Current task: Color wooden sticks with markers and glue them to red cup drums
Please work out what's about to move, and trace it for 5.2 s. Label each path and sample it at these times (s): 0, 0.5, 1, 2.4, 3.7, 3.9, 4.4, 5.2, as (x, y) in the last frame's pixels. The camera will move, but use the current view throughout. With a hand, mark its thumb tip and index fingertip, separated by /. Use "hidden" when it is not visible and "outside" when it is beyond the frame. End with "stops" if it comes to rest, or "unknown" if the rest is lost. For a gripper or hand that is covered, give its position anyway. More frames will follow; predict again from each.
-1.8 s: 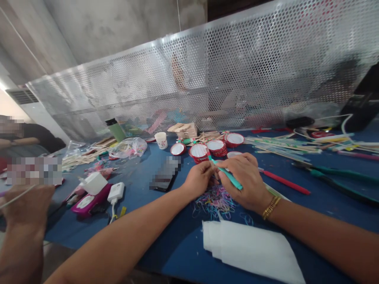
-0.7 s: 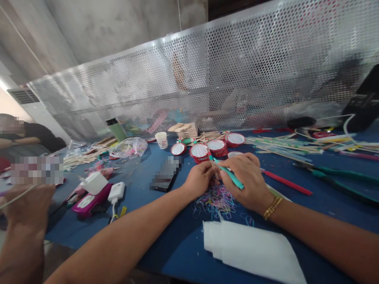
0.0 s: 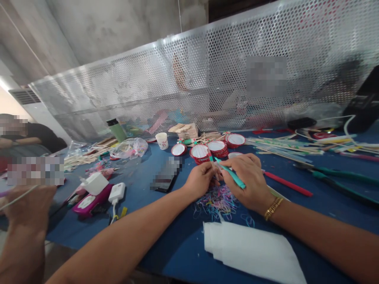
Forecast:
teal marker: (231, 174) (229, 175) (231, 174) (231, 175) (230, 176) (231, 173) (232, 171) (264, 157)
right hand: (224, 173)/(220, 169) (223, 174)/(219, 170) (223, 173)/(220, 169) (223, 173)/(220, 168) (223, 175)/(218, 169) (223, 173)/(219, 168) (225, 171)/(220, 167) (259, 158)/(257, 151)

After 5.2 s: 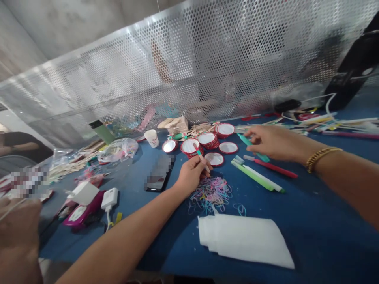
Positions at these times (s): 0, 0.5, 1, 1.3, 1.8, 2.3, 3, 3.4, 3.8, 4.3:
teal marker: (252, 147) (274, 171) (255, 164) (266, 172) stops
white marker with green end: (263, 177) (263, 177) (263, 177) (263, 177) (263, 177) (263, 177) (264, 173) (244, 167) (273, 153) (252, 164)
light green marker: (253, 176) (253, 176) (253, 176) (253, 176) (253, 176) (253, 176) (253, 176) (252, 175) (265, 184) (265, 184)
right hand: (248, 147)/(245, 140) (269, 170)/(276, 173) (251, 164)/(261, 167) (242, 151)/(238, 150) (238, 153)/(231, 152) (262, 161)/(268, 166) (257, 166)/(262, 172) (252, 167)/(255, 169) (263, 147)/(268, 150) (232, 155)/(234, 153)

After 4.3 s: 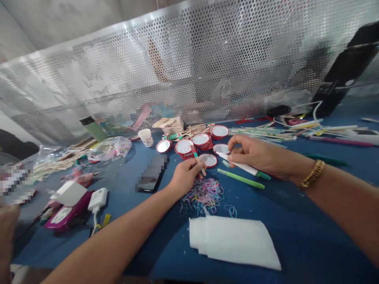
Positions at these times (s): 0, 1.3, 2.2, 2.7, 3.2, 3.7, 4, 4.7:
white marker with green end: (243, 166) (215, 173) stops
right hand: (224, 157)/(227, 155) (211, 168)/(214, 168) (208, 171)/(208, 173) stops

